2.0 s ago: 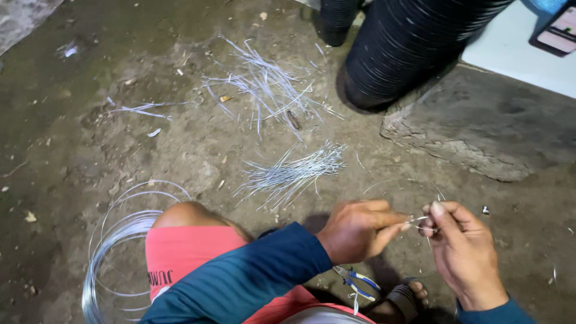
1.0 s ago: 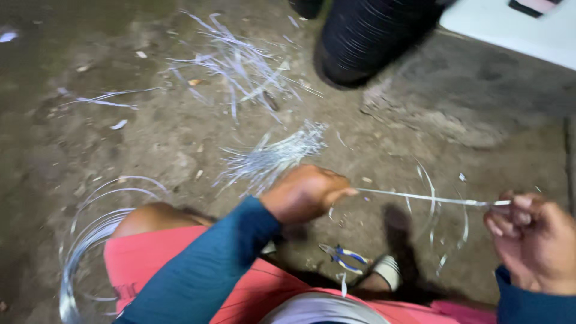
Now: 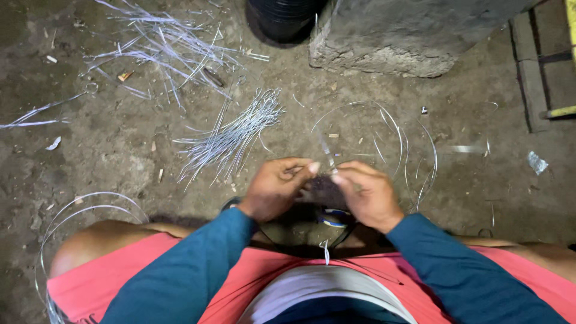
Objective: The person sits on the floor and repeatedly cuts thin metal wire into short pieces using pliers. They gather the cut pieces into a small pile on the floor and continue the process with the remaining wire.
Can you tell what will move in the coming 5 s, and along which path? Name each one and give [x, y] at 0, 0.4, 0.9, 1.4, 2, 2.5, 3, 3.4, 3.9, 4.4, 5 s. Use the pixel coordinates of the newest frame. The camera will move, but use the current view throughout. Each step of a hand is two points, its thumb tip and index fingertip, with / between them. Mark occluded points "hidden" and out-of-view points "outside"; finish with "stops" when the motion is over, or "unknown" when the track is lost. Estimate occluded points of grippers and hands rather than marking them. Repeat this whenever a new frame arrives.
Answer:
blue and cream handled pliers: [333, 218] [329, 217] [324, 216] [324, 212] [335, 151] [326, 146] [327, 152] [328, 155] [333, 174] [330, 177] [339, 174]
long wire strands with looped end: [324, 144] [290, 99] [278, 94] [272, 82] [275, 57] [295, 64] [300, 77] [294, 83] [323, 55] [366, 53] [387, 94]
left hand: [315, 171]/[318, 170] [306, 165]/[307, 169] [289, 149]/[291, 151] [288, 145]/[288, 140] [300, 142]/[298, 133] [314, 157]/[320, 153] [315, 158]/[318, 162] [312, 154]/[314, 152] [294, 147]/[293, 139] [304, 154]/[307, 149] [305, 160]/[307, 153]
right hand: [336, 179]/[335, 174] [312, 188]/[308, 179] [336, 226]/[332, 207] [332, 226]/[333, 207] [337, 163]/[339, 151] [333, 162]/[338, 139] [338, 168]/[339, 152] [329, 170]/[333, 153] [330, 187]/[336, 199] [325, 187]/[328, 199] [334, 188]/[339, 182]

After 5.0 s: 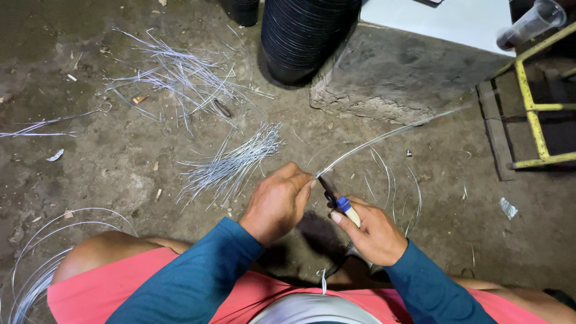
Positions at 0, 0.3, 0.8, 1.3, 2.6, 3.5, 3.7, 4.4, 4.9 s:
blue and cream handled pliers: [339, 202] [337, 202] [335, 204] [337, 205] [350, 185] [345, 187] [339, 198] [320, 215] [339, 187]
long wire strands with looped end: [383, 137] [384, 138] [375, 131] [376, 126] [330, 109] [283, 138] [269, 137] [240, 111] [302, 151]
left hand: [311, 186]/[313, 181] [310, 186]/[311, 183] [311, 185]/[313, 187] [311, 185]/[318, 191] [317, 183]/[327, 181] [310, 175]/[318, 176] [271, 142]/[279, 138] [240, 115]/[246, 112] [305, 156]/[304, 152]
right hand: [334, 216]/[337, 211] [335, 219]/[337, 213] [332, 220]/[338, 215] [330, 219]/[335, 215] [334, 203]/[329, 200] [337, 204]/[333, 209] [332, 214]/[329, 220] [315, 224]/[308, 228] [336, 201]/[341, 202]

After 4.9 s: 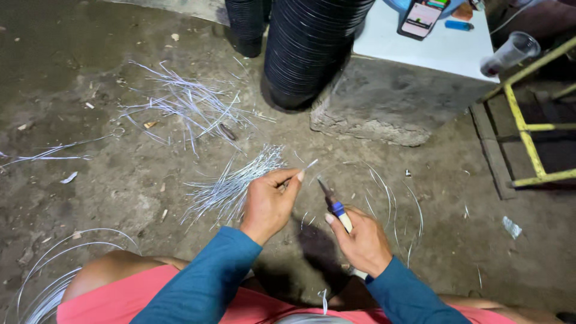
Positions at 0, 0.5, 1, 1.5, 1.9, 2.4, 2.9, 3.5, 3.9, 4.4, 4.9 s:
blue and cream handled pliers: [335, 206] [331, 210] [339, 217] [341, 220] [343, 244] [332, 257] [318, 279] [316, 280] stops
long wire strands with looped end: [299, 173] [304, 187] [307, 198] [285, 181] [192, 124] [189, 132] [190, 126] stops
long wire strands with hooked end: [223, 177] [223, 177] [223, 177] [223, 177] [223, 177] [223, 177] [223, 177] [247, 170] [243, 170] [240, 176] [238, 170]
short wire piece: hidden hidden [308, 229] [308, 229] [308, 229] [308, 229] [308, 229] [308, 229] [322, 232] [300, 183] [305, 183]
left hand: [300, 177]/[300, 173] [307, 190]/[306, 186] [314, 199]/[310, 204] [293, 184]/[294, 181] [203, 120]/[208, 123] [201, 159]/[191, 156] [240, 173]/[227, 157] [238, 173]/[242, 170] [235, 177]/[237, 176] [230, 184]/[232, 183] [220, 168]/[221, 166]
right hand: [331, 220]/[337, 221] [326, 221]/[331, 216] [336, 231]/[340, 238] [338, 230]/[341, 238] [348, 257]/[354, 254] [337, 267]/[343, 261] [313, 259]/[309, 253] [264, 267]/[267, 268] [274, 261]/[273, 258] [303, 196]/[302, 197] [306, 196]/[305, 196]

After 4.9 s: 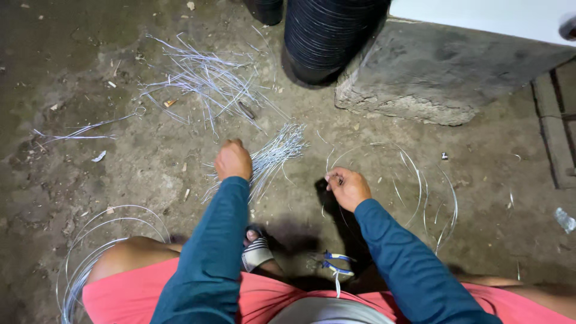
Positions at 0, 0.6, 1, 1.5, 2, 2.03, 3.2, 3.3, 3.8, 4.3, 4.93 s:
long wire strands with hooked end: [256, 151] [215, 78] [155, 96] [137, 104] [109, 98] [108, 98] [231, 100] [259, 106] [325, 132] [333, 125] [347, 147]
short wire piece: [328, 165] [335, 168] [327, 166] [322, 169] [317, 175] [317, 174] [332, 129] [346, 109] [372, 84] [350, 138] [352, 151]
left hand: [238, 149]/[239, 147] [188, 104]/[185, 101] [163, 103]/[166, 100] [146, 110]/[146, 113] [139, 97]/[137, 98] [140, 97]/[138, 98] [212, 116]/[217, 118] [237, 124]/[239, 126] [319, 154]/[321, 137] [330, 138]/[335, 132] [343, 161]/[345, 157]
right hand: [329, 179]/[328, 179] [338, 185]/[337, 186] [329, 184]/[329, 182] [324, 184]/[323, 184] [320, 183]/[320, 183] [320, 183]/[319, 183] [328, 141]/[325, 141] [348, 119]/[342, 115] [370, 99]/[362, 100] [351, 164]/[344, 163] [350, 168]/[341, 171]

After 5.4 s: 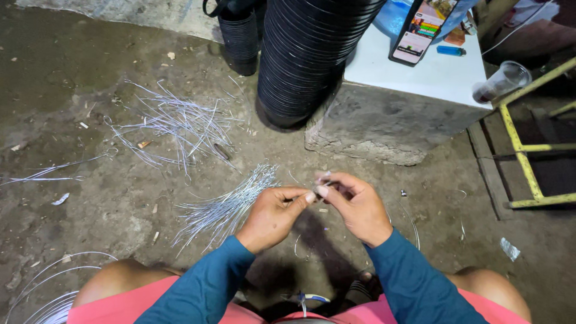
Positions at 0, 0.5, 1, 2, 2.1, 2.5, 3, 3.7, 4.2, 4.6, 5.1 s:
long wire strands with hooked end: [315, 192] [315, 196] [319, 191] [332, 185] [334, 184] [320, 194] [326, 201] [328, 206] [316, 199] [316, 201] [318, 209]
short wire piece: [320, 187] [321, 187] [355, 173] [381, 171] [381, 171] [355, 179] [343, 188] [327, 207] [315, 201] [315, 208] [320, 214]
left hand: [310, 198]/[314, 198] [314, 202]/[317, 202] [300, 204]/[304, 197] [303, 206]/[303, 198] [304, 204]/[303, 197] [316, 207]/[314, 197] [318, 212]/[324, 201] [320, 214]/[322, 206] [315, 205]/[317, 204] [314, 207]/[312, 200] [315, 215]/[315, 209]
right hand: [323, 191]/[319, 180] [322, 191]/[318, 193] [351, 176]/[345, 177] [380, 168]/[376, 169] [380, 170]/[376, 170] [358, 179]/[352, 180] [337, 198]/[331, 199] [364, 189]/[348, 193] [339, 207]/[336, 194] [321, 219]/[320, 209] [327, 226]/[327, 217]

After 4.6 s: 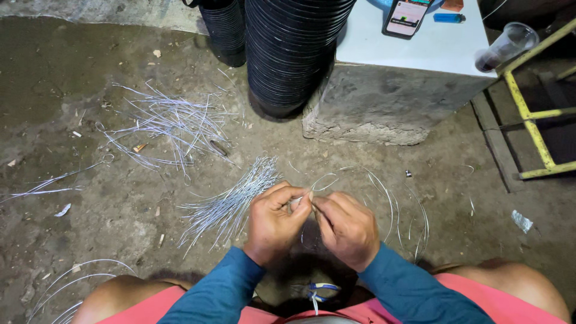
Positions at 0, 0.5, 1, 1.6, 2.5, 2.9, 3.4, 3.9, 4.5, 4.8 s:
long wire strands with hooked end: [311, 191] [314, 199] [321, 199] [315, 199] [324, 215] [311, 198] [316, 208] [323, 218] [312, 199] [312, 207]
short wire piece: [311, 198] [316, 203] [325, 199] [319, 203] [326, 210] [313, 201] [318, 207] [323, 214] [314, 203] [315, 206]
left hand: [309, 197]/[307, 190] [312, 205]/[311, 199] [315, 209]/[317, 201] [308, 202]/[308, 196] [319, 222]/[321, 218] [304, 205]/[304, 199] [309, 215]/[310, 209] [316, 223]/[317, 217] [304, 207]/[305, 199] [308, 216]/[307, 211]
right hand: [318, 209]/[315, 199] [324, 215]/[323, 206] [328, 193]/[326, 198] [325, 209]/[321, 204] [331, 208]/[327, 207] [323, 210]/[320, 203] [324, 210]/[330, 203] [331, 210]/[329, 209] [323, 211]/[320, 204] [321, 210]/[324, 204]

